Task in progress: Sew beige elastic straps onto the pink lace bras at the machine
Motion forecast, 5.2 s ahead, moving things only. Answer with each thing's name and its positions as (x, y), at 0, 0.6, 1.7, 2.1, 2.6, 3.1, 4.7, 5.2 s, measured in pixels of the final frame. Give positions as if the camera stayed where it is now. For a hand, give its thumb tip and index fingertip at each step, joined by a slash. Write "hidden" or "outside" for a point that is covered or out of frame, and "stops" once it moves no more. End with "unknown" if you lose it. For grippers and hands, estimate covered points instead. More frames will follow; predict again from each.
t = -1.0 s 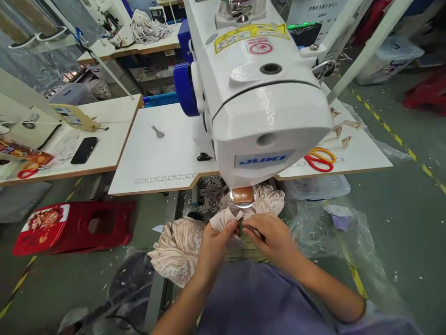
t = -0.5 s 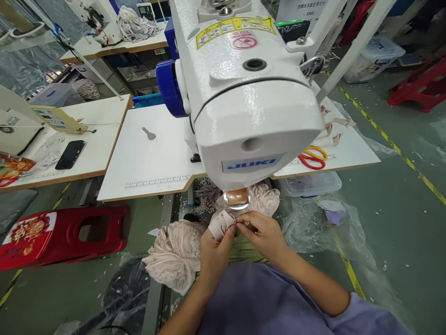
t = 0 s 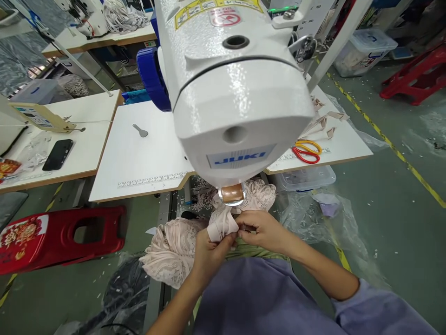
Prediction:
pink lace bra: (229, 219) (227, 216) (234, 215) (230, 217) (213, 202) (211, 201) hidden hidden
left hand: (235, 233)/(236, 238) (234, 222)/(236, 228) (242, 219)/(234, 228) (228, 218)/(228, 218) (232, 234)/(227, 201) (227, 215)/(233, 196) (234, 211)/(232, 191) (233, 210)/(229, 185)
right hand: (240, 232)/(237, 235) (250, 221)/(244, 216) (243, 223)/(243, 227) (246, 219)/(244, 222) (240, 196)/(244, 201) (238, 193)/(234, 191) unknown

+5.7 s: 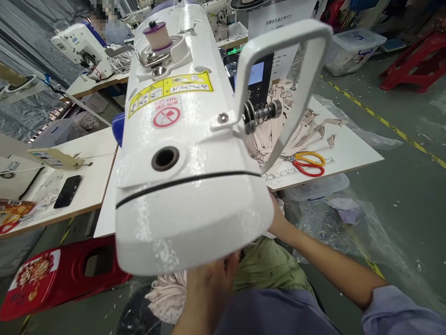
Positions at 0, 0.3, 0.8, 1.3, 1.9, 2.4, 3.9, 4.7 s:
pink lace bra: hidden (217, 244) (236, 253) (248, 249) (230, 251) (234, 248) (228, 254) (216, 250)
red and yellow scissors: (302, 162) (302, 162) (302, 162) (302, 162) (302, 162) (302, 162) (251, 279) (229, 282)
left hand: (231, 247)/(228, 218) (232, 249)/(226, 222) (263, 281)/(241, 253) (242, 262)/(235, 283) (230, 260)/(237, 268) (230, 253)/(232, 269) (222, 254)/(225, 260) (216, 252)/(219, 263)
right hand: (242, 198)/(237, 189) (246, 208)/(244, 203) (248, 246)/(248, 235) (243, 263)/(246, 268) (232, 260)/(231, 247) (235, 255)/(232, 256) (269, 270)/(258, 257) (250, 272)/(240, 254)

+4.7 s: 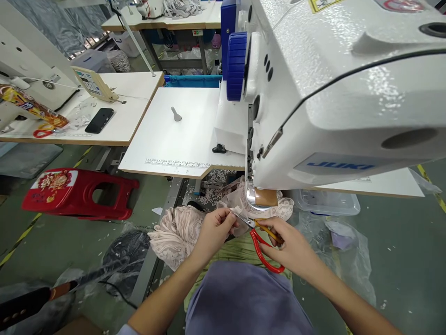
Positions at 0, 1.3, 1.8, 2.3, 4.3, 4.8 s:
pink lace bra: (238, 212) (278, 222) (259, 255) (255, 250) (259, 209) (259, 203)
red and yellow scissors: (259, 235) hidden hidden (340, 162) stops
left hand: (240, 213)/(237, 224) (259, 239)/(260, 217) (250, 257)/(247, 228) (262, 281)/(252, 240) (257, 219)/(258, 197) (264, 217)/(265, 194)
right hand: (263, 241)/(255, 224) (285, 210)/(285, 218) (296, 250)/(279, 257) (286, 238)/(275, 237) (281, 168)/(275, 166) (283, 183)/(279, 183)

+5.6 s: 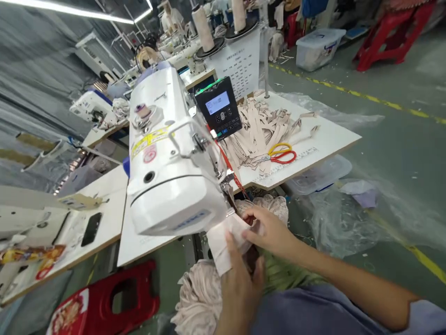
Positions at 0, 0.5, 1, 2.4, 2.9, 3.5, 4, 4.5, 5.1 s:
pink lace bra: (233, 234) (266, 240) (259, 242) (276, 215) (243, 226) (250, 227) hidden hidden hidden
pink lace bra: hidden hidden hidden hidden (194, 314) (280, 304) (278, 242) (279, 247) (264, 267)
beige elastic strap: hidden hidden hidden hidden hidden hidden hidden (274, 115) (254, 225)
left hand: (256, 259)/(228, 237) (259, 284)/(260, 266) (254, 270)/(259, 277) (241, 239)/(239, 225) (193, 325)/outside (252, 256)/(261, 269) (260, 244)/(263, 257) (258, 241)/(263, 245) (257, 242)/(263, 260)
right hand: (241, 232)/(244, 225) (267, 252)/(269, 259) (268, 262)/(269, 269) (306, 188)/(315, 188) (239, 237)/(240, 229) (283, 322)/(298, 325) (254, 139)/(256, 137) (270, 122)/(268, 127) (247, 217)/(247, 223)

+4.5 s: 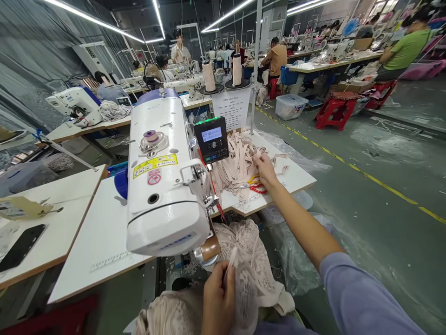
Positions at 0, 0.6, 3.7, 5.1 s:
pink lace bra: (249, 274) (234, 294) (227, 261) (230, 258)
beige elastic strap: (256, 154) (230, 250) hidden hidden
left hand: (231, 268)/(235, 273) (231, 268)/(234, 288) (199, 266)/(207, 258) (223, 267)/(215, 247)
right hand: (252, 157)/(251, 162) (225, 241)/(224, 248) (206, 222)/(206, 222) unknown

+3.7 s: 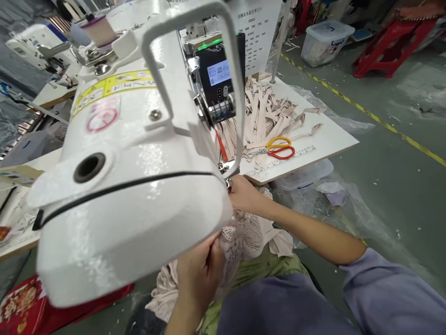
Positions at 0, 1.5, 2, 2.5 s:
pink lace bra: (245, 237) (249, 234) (253, 243) (256, 234)
left hand: (213, 242)/(221, 232) (240, 242)/(231, 222) (236, 241)/(232, 219) (233, 242)/(228, 222)

